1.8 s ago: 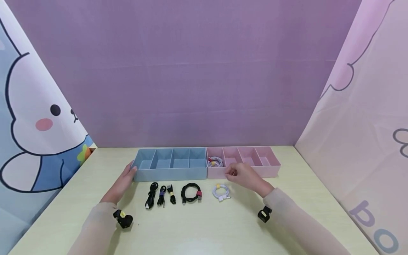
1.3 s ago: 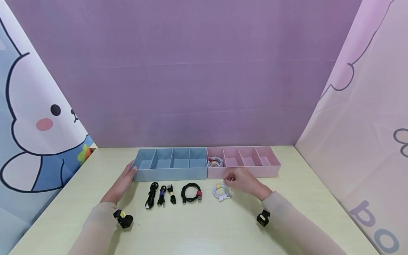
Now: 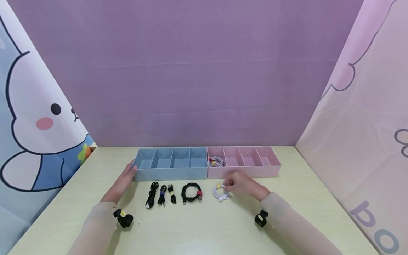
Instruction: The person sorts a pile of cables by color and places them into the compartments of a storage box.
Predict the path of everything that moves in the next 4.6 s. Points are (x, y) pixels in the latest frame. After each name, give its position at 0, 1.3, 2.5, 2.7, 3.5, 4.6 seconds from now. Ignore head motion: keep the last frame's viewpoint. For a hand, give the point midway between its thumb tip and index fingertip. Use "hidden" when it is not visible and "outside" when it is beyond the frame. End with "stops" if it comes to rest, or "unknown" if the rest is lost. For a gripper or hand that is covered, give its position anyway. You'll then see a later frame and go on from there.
white coiled cable with yellow tie: (222, 192) (222, 192) (221, 184) (221, 182) (219, 174) (218, 164)
right hand: (223, 189) (222, 188) (223, 178) (223, 176) (223, 170) (222, 161)

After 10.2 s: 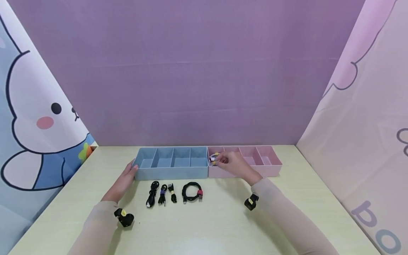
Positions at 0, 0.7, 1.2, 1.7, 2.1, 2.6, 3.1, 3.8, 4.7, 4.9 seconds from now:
right hand: (215, 163) (209, 170) (203, 174) (197, 178) (195, 182) (195, 186) stops

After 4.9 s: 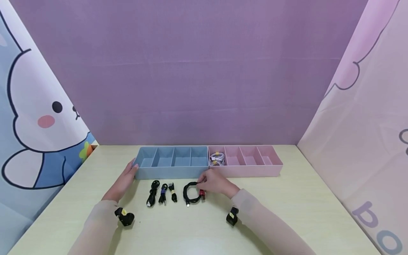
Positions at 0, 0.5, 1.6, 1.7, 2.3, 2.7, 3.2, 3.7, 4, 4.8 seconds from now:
black coiled cable with red tie: (193, 192) (194, 190) (194, 182) (194, 181) (196, 177) (198, 173) (199, 168) (200, 164) (201, 161) (200, 156)
right hand: (196, 186) (196, 184) (198, 175) (198, 175) (200, 170) (201, 166) (202, 162) (203, 157) (204, 155) (203, 150)

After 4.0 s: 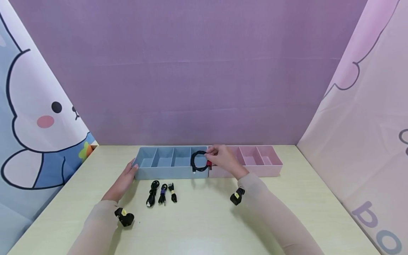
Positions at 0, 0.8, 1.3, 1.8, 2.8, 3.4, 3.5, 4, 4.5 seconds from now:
right hand: (204, 155) (203, 150) (203, 149) (204, 149) (203, 149) (203, 149) (202, 149) (200, 152) (195, 156)

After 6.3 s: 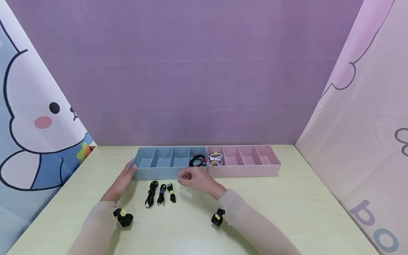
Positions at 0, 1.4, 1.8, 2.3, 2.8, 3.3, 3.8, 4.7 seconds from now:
small black bundled cable with yellow tie: (171, 193) (171, 193) (172, 193) (174, 192) (174, 191) (173, 187) (174, 185) (177, 178)
right hand: (177, 180) (170, 190) (170, 193) (172, 194) (171, 192) (171, 189) (171, 186) (174, 179)

